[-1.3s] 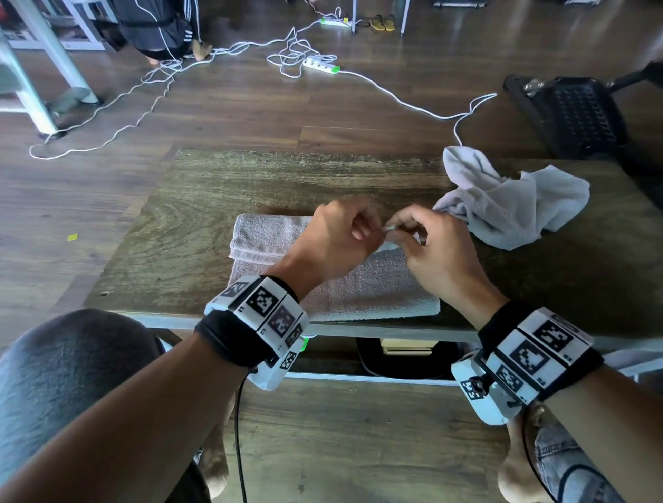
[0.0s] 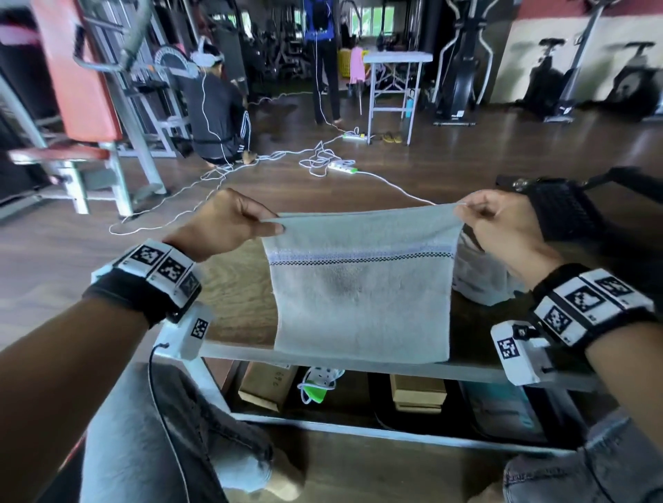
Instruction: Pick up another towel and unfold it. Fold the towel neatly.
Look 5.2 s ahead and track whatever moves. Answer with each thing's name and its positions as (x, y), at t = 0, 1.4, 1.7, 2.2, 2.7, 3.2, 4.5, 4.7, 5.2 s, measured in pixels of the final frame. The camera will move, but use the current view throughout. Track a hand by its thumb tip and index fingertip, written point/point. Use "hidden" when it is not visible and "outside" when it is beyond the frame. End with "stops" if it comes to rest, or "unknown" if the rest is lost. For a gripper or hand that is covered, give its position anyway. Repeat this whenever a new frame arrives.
white towel with checkered stripe: (363, 282) (335, 326) (336, 335) (337, 330) (336, 313) (347, 302) (346, 320) stops
left hand: (284, 229)/(283, 226) (255, 332)/(258, 331) (259, 314)/(258, 315) (274, 298)/(272, 297) (274, 274)/(274, 277) (268, 324)/(271, 318) (331, 313)/(331, 302) (344, 316)/(342, 294) (333, 315)/(320, 290)
right hand: (459, 206)/(456, 205) (421, 330)/(421, 330) (413, 313)/(413, 317) (401, 299)/(402, 303) (407, 283)/(404, 284) (422, 330)/(422, 323) (355, 318)/(350, 302) (348, 319)/(348, 300) (356, 319)/(367, 295)

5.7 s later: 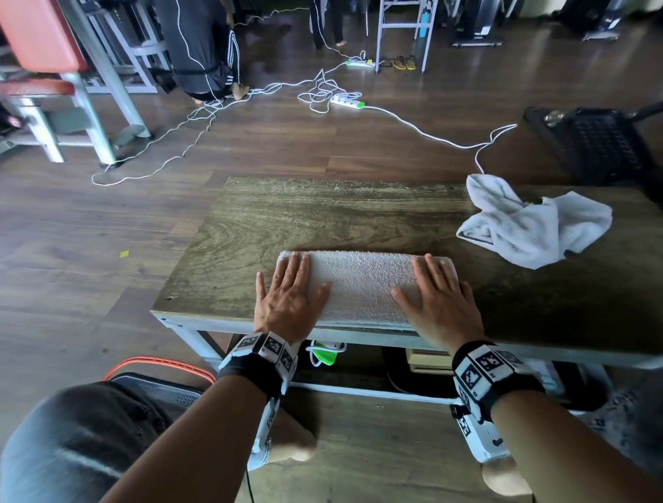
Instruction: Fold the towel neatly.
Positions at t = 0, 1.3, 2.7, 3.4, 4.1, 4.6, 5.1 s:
white towel with checkered stripe: (362, 289) (367, 276) (355, 297) (338, 293) (336, 296) (339, 298) (342, 297)
left hand: (330, 282)/(308, 252) (321, 274)/(320, 264) (324, 272)/(319, 251) (379, 336)/(375, 298) (395, 328)/(394, 301) (372, 312)/(348, 269) (351, 294)/(346, 260)
right hand: (395, 288)/(416, 258) (363, 346)/(362, 294) (400, 287)/(404, 290) (390, 312)/(380, 287) (390, 319)/(381, 291) (383, 294)/(376, 290) (340, 280)/(343, 257)

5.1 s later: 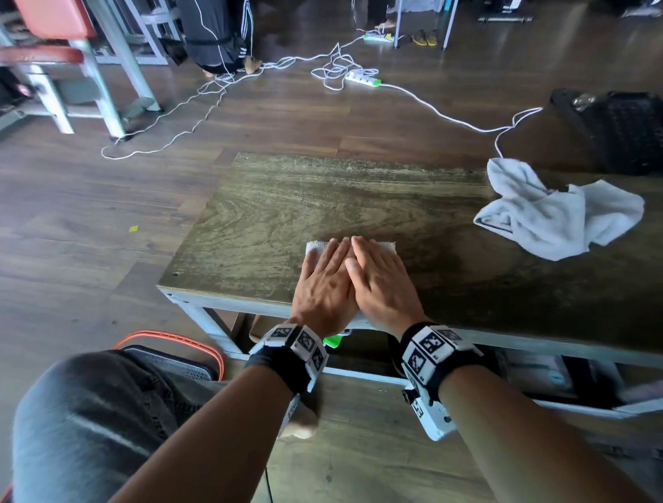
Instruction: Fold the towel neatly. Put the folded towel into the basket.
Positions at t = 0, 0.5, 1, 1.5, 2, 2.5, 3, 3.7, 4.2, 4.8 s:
white towel with checkered stripe: (350, 278) (350, 278) (350, 278) (351, 283) (354, 293) (267, 280) (57, 356) outside (132, 430) (140, 417)
left hand: (361, 278)/(356, 242) (350, 271)/(346, 242) (349, 271)/(340, 239) (342, 264)/(307, 240) (350, 273)/(336, 278) (252, 247)/(249, 251) outside/(1, 315) outside (112, 456)/(116, 446) (139, 417)/(132, 422)
right hand: (350, 264)/(353, 240) (353, 264)/(359, 238) (362, 265)/(370, 237) (372, 266)/(395, 236) (369, 278)/(390, 266) (324, 236)/(329, 224) (135, 261)/(153, 224) (101, 444)/(87, 437) (153, 398)/(145, 402) (158, 397)/(159, 392)

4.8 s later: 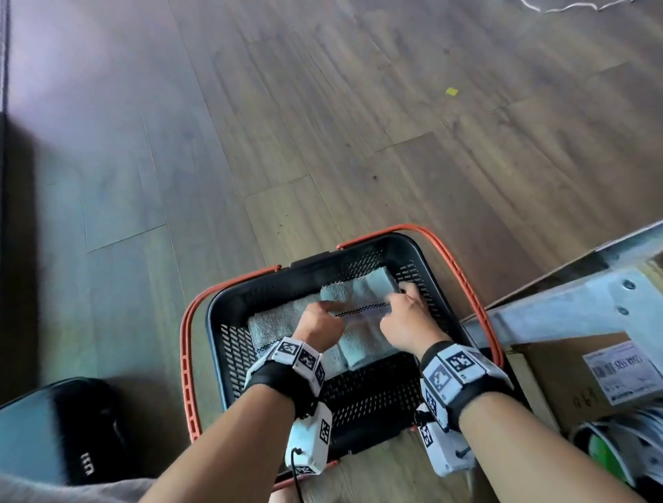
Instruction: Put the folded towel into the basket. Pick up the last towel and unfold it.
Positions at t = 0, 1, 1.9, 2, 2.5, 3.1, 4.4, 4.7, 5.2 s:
white towel with checkered stripe: (363, 316) (396, 408) hidden hidden hidden hidden hidden hidden hidden
left hand: (364, 317)/(347, 305) (415, 332)/(414, 344) unknown
right hand: (392, 317)/(387, 305) (467, 308)/(502, 350) unknown

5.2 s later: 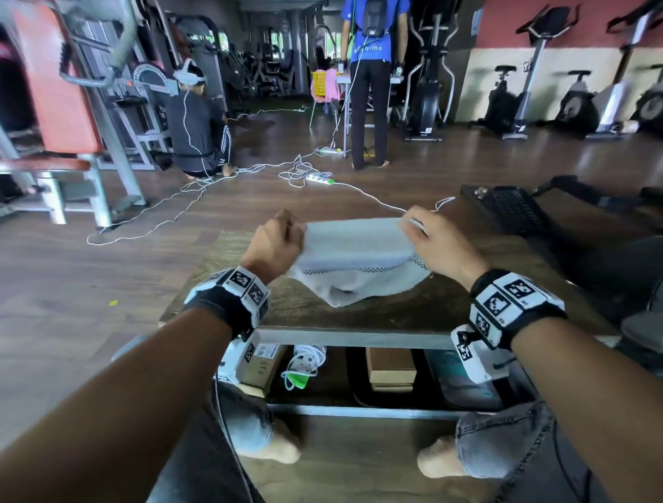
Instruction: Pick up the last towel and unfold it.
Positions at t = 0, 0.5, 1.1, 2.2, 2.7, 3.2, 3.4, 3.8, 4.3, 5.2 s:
white towel with checkered stripe: (355, 261) (360, 298) (353, 247) (361, 192) (357, 200) (356, 244) (356, 258) (356, 294) (358, 291) (355, 265)
left hand: (301, 228)/(296, 232) (323, 286)/(309, 296) (349, 230)/(338, 235) (322, 172)/(317, 178) (311, 188)/(310, 191) (299, 257)/(296, 259) (293, 269)/(292, 274) (283, 301)/(283, 308) (296, 271)/(294, 279) (309, 223)/(304, 231)
right hand: (402, 224)/(403, 230) (411, 287)/(417, 296) (372, 233)/(377, 242) (421, 178)/(421, 177) (413, 197)/(412, 198) (422, 262)/(422, 266) (428, 272)/(430, 278) (427, 304)/(430, 313) (426, 278)/(426, 285) (406, 234)/(407, 240)

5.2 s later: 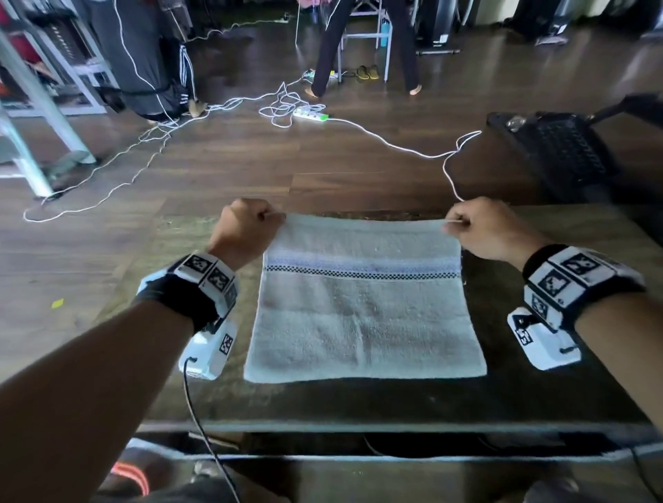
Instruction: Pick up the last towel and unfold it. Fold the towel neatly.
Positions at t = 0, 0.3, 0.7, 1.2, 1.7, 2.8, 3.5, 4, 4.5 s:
white towel with checkered stripe: (364, 299) (368, 305) (366, 301) (363, 297) (365, 328) (364, 336) (354, 218) (343, 282) (342, 375)
left hand: (280, 216)/(272, 229) (301, 222)/(295, 230) (304, 232)/(298, 235) (287, 233)/(277, 230) (246, 267)/(238, 262) (231, 280)/(224, 255) (174, 74)/(164, 68) (189, 268)/(180, 269) (220, 394)/(219, 386)
right hand: (447, 226)/(449, 237) (429, 233)/(429, 239) (427, 236)/(424, 243) (444, 237)/(442, 238) (489, 283)/(500, 274) (520, 285)/(517, 266) (581, 76)/(558, 75) (516, 272)/(512, 275) (465, 375)/(466, 377)

